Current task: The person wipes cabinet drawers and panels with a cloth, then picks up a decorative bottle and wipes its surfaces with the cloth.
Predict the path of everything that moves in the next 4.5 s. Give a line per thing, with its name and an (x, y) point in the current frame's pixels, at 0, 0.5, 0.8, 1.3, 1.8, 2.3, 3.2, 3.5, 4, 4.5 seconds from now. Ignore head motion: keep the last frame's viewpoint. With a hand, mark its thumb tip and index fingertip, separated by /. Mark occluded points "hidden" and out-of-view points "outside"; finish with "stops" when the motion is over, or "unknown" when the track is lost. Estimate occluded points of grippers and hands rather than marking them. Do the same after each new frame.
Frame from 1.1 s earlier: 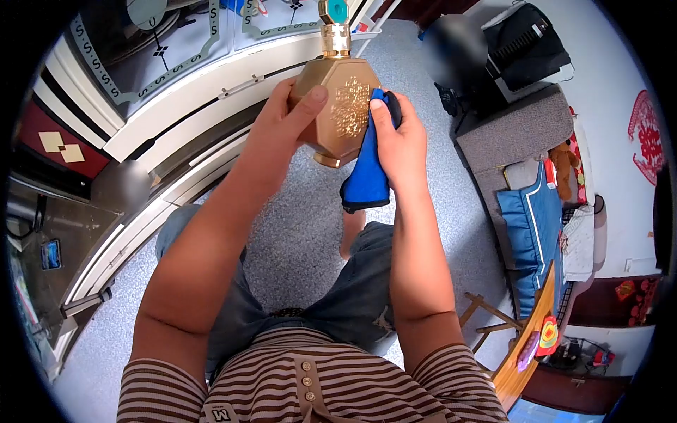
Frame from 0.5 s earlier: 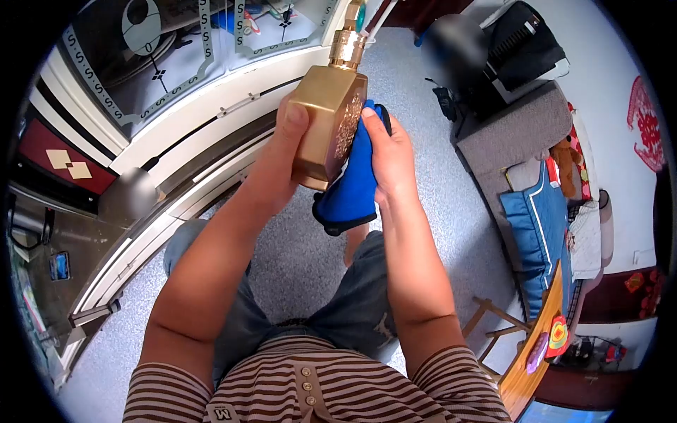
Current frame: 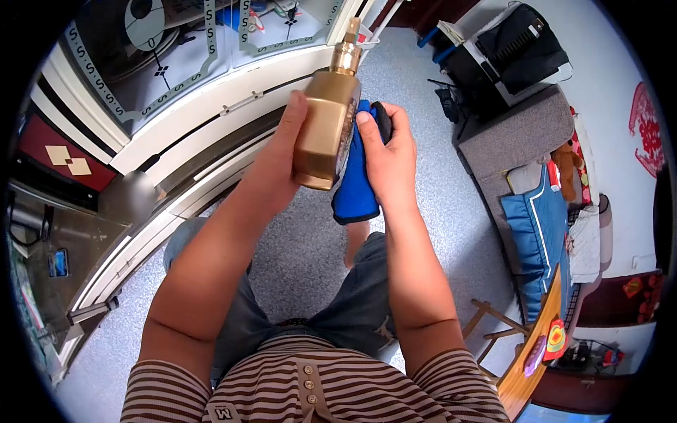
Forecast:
gold and turquoise decorative bottle: (327, 122) (343, 135) (336, 133) (322, 128) (318, 130) (311, 130) (307, 125) (300, 119) stops
blue and black cleaning cloth: (359, 167) (363, 184) (371, 165) (370, 159) (368, 159) (357, 159) (360, 158) (320, 166) (320, 168) (328, 168)
left hand: (303, 98)/(334, 105) (318, 103)/(347, 121) (303, 101)/(344, 115) (297, 94)/(304, 112) (302, 94)/(299, 110) (294, 95)/(291, 110) (291, 90)/(288, 103) (278, 87)/(279, 104) (281, 90)/(281, 106) (280, 90)/(289, 106)
right hand: (361, 116)/(370, 112) (381, 112)/(374, 110) (369, 124)/(385, 111) (356, 130)/(373, 112) (354, 134)/(372, 113) (344, 139)/(361, 114) (351, 127)/(369, 110) (315, 161)/(323, 135) (314, 165)/(322, 137) (315, 168)/(321, 140)

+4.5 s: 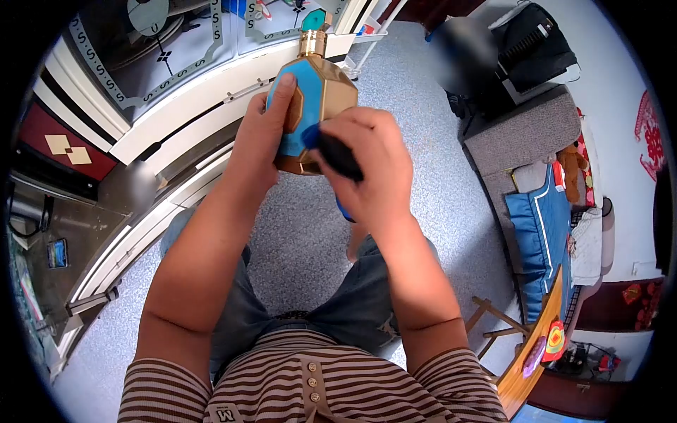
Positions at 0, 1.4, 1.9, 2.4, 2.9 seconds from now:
gold and turquoise decorative bottle: (310, 108) (317, 115) (316, 113) (320, 119) (327, 129)
blue and black cleaning cloth: (335, 157) (363, 150) (359, 150) (367, 150) (381, 148)
left hand: (287, 76)/(295, 94) (299, 78)/(296, 96) (296, 78)/(295, 98) (307, 81)/(302, 100) (317, 89)/(315, 108)
right hand: (322, 156)/(329, 127) (351, 123)/(369, 103) (349, 123)/(366, 101) (359, 119)/(377, 101) (370, 119)/(389, 101)

